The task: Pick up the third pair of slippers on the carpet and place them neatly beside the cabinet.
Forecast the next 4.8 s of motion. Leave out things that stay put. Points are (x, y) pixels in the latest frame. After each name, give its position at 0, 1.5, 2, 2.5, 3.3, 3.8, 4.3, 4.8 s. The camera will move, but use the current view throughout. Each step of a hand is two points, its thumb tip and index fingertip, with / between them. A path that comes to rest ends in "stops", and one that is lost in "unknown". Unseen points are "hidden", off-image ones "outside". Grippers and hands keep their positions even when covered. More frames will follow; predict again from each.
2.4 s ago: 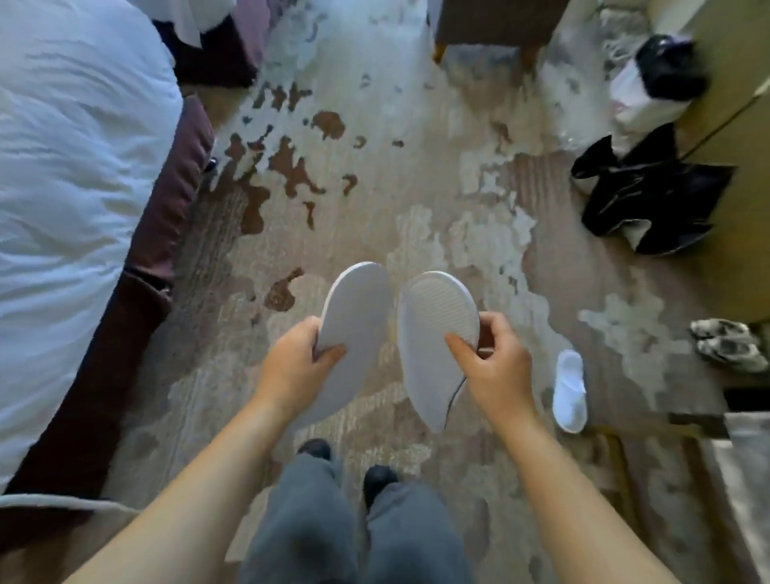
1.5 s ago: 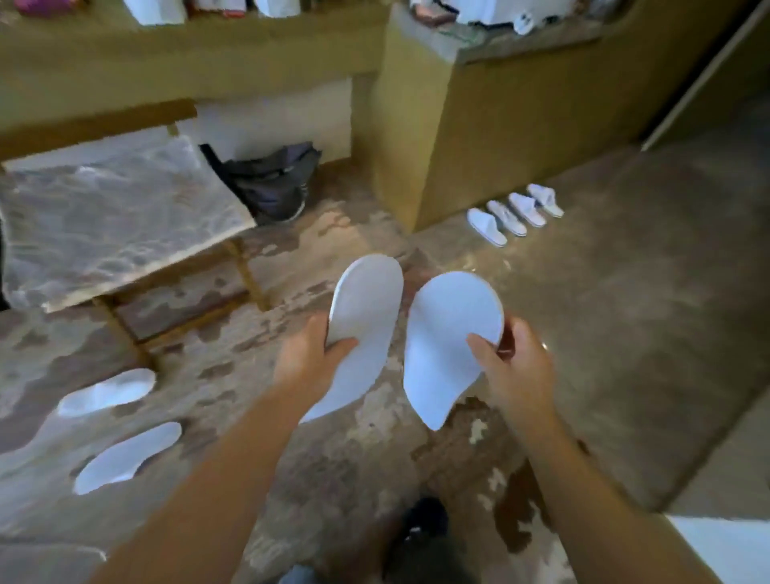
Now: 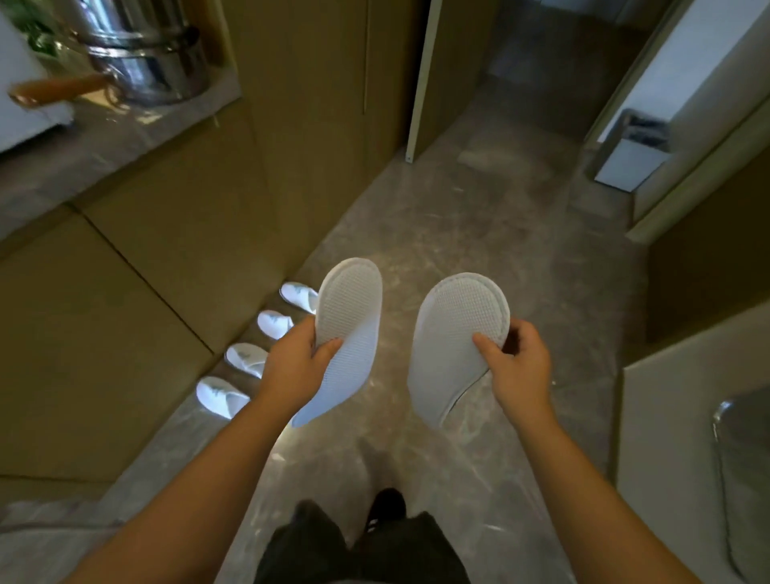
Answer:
white slipper with cream trim: (344, 340) (354, 209) (350, 238) (349, 238) (350, 226) (348, 237) (342, 261) (343, 262)
white slipper with grey trim: (455, 344) (385, 200) (378, 233) (367, 233) (367, 233) (367, 233) (367, 248) (361, 241)
left hand: (337, 335)/(330, 337) (349, 217)/(345, 221) (345, 241)/(343, 244) (345, 243)/(342, 240) (351, 234)/(338, 236) (354, 253)/(345, 251) (349, 276)/(339, 274) (351, 277)/(339, 276)
right hand: (474, 331)/(488, 322) (385, 196)/(388, 194) (368, 227)/(369, 223) (347, 229)/(341, 215) (360, 234)/(360, 230) (360, 249)/(356, 236) (376, 250)/(375, 240) (373, 258)/(369, 248)

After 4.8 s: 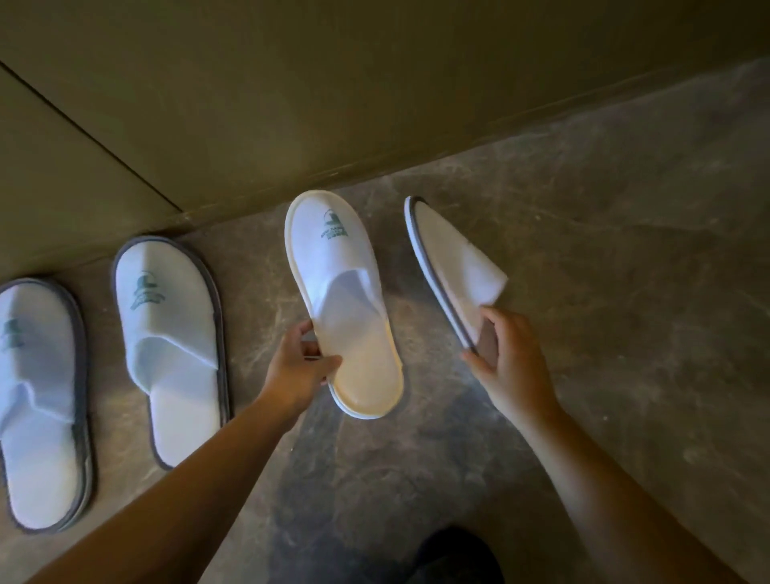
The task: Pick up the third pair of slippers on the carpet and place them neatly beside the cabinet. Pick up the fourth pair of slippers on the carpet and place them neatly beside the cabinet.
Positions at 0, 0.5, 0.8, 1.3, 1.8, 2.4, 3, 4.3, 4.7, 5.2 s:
white slipper with cream trim: (344, 303) (342, 313) (369, 308) (491, 251) (513, 247) (513, 247) (513, 247) (513, 247) hidden hidden
white slipper with grey trim: (460, 283) (438, 304) (482, 280) (601, 281) (381, 283) (382, 276) (437, 260) hidden hidden hidden
left hand: (341, 360)/(322, 322) (340, 364)/(320, 330) (360, 354)/(345, 321) (496, 305)/(471, 279) (302, 381)/(281, 329) (241, 418)/(192, 366) (353, 396)/(329, 328) unknown
right hand: (459, 354)/(476, 311) (429, 388)/(482, 320) (467, 375)/(517, 316) (552, 374)/(619, 332) (392, 389)/(431, 323) (385, 356)/(427, 302) (437, 338)/(479, 292) unknown

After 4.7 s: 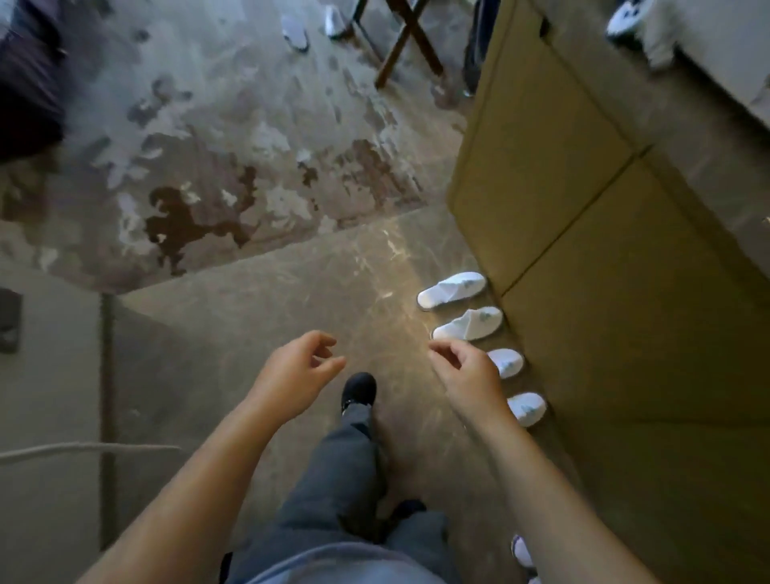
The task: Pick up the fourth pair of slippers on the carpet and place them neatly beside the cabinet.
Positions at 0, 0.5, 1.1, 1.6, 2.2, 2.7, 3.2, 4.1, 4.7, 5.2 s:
white slipper with grey trim: (295, 31) (295, 31) (295, 31) (295, 31) (295, 31) (295, 31) (295, 31) outside outside outside
white slipper with cream trim: (334, 20) (334, 20) (334, 20) (334, 20) (334, 20) (334, 20) (334, 20) outside outside outside
left hand: (345, 355)/(338, 337) (198, 149)/(197, 148) outside outside outside outside (277, 10)/(273, 15) outside outside outside
right hand: (427, 348)/(422, 339) (284, 148)/(282, 146) outside outside outside outside outside outside outside outside

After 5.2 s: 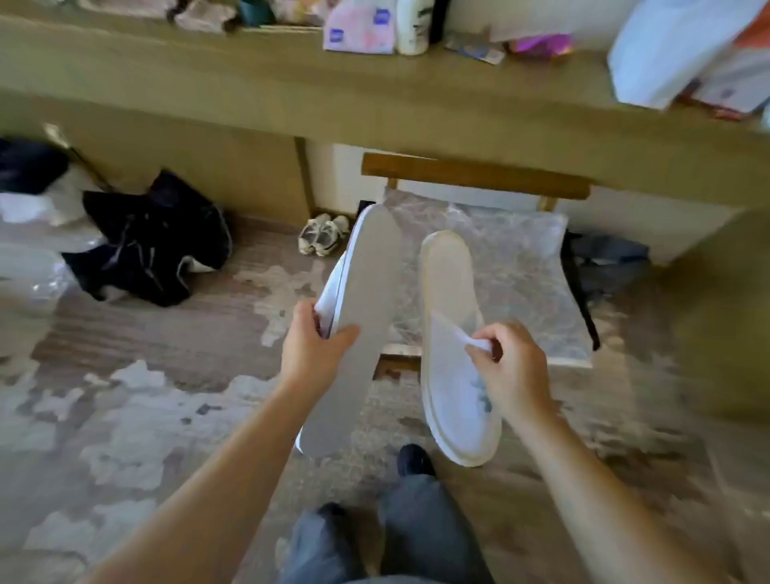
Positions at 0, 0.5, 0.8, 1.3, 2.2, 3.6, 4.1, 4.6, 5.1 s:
white slipper with grey trim: (351, 328) outside outside outside outside outside outside outside outside
white slipper with cream trim: (457, 349) outside outside outside outside outside outside outside outside
left hand: (352, 322)/(325, 324) outside outside outside outside outside outside outside outside
right hand: (472, 347)/(473, 347) outside outside outside outside outside outside outside outside

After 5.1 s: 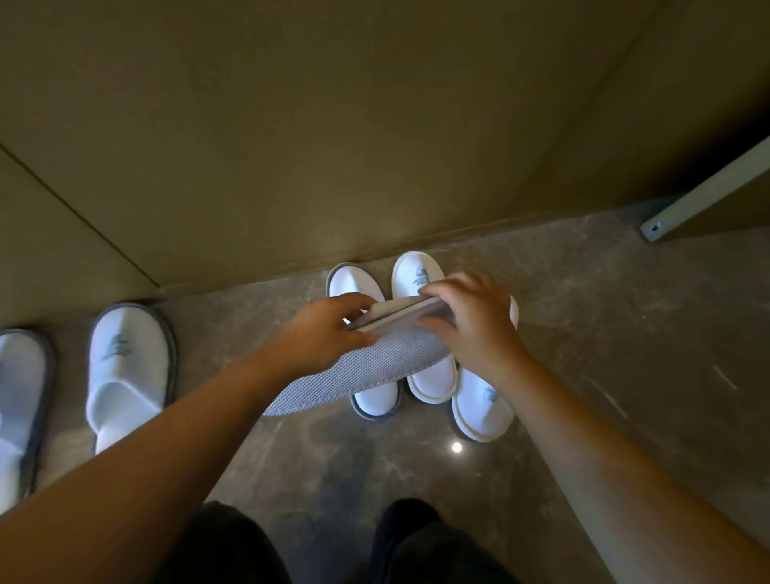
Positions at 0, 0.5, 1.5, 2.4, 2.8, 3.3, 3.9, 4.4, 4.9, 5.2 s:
white slipper with grey trim: (363, 325) (363, 325) (363, 325) (363, 325) (363, 325) (363, 325) (363, 325) (362, 333) (336, 337) (338, 337)
white slipper with grey trim: (367, 359) (312, 376) (269, 372) (257, 371) (244, 368) (245, 369) (241, 370) (249, 365) stops
left hand: (375, 334)/(379, 309) (314, 392)/(325, 387) (247, 398)/(239, 386) (175, 467)/(110, 428) (180, 464)/(112, 431) (177, 465)/(112, 433) (275, 457)/(239, 395) (280, 456)/(263, 393) stops
right hand: (416, 315)/(417, 289) (393, 333)/(392, 320) (302, 324)/(316, 306) (240, 454)/(269, 387) (232, 447)/(252, 385) (234, 451)/(253, 389) (303, 414)/(325, 371) (345, 398)/(369, 358) (328, 409)/(345, 367) (326, 409)/(346, 366)

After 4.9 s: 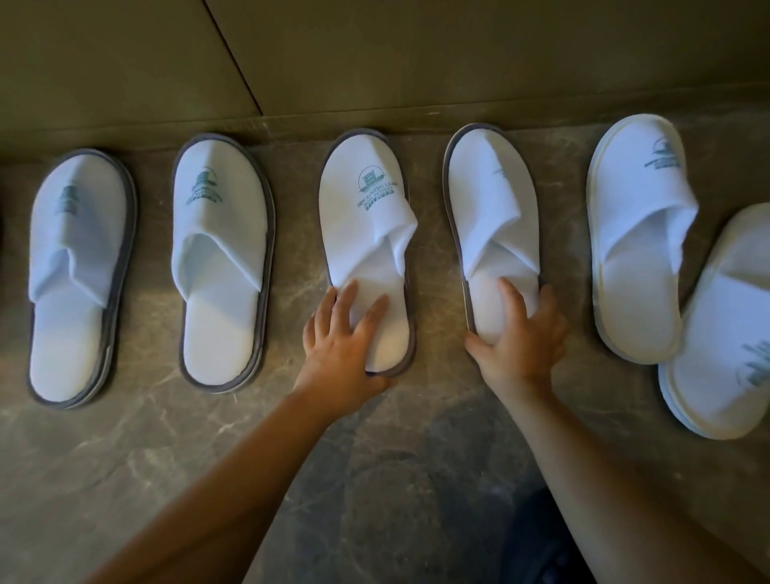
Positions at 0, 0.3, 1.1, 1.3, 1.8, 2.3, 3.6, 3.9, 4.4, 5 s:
white slipper with cream trim: (639, 238) (639, 238) (639, 238) (639, 238) (638, 240) outside outside outside outside (753, 221)
white slipper with grey trim: (494, 235) (496, 235) (515, 239) stops
white slipper with cream trim: (725, 325) (725, 325) (725, 325) (741, 324) outside outside (728, 268) (640, 252) (653, 235) (636, 231)
left hand: (397, 378)/(383, 292) (397, 379)/(382, 291) (614, 337)/(592, 256) (630, 340)/(589, 260) (643, 324)/(572, 260) (769, 308)/(707, 234) (677, 280)/(682, 282) (618, 265)/(606, 270) (677, 345)/(677, 258) (682, 350)/(656, 269)
right hand: (464, 332)/(500, 280) (462, 332)/(501, 278) outside (753, 318)/outside outside outside outside (723, 309)/outside (711, 325)/(761, 255) (712, 332)/(753, 259)

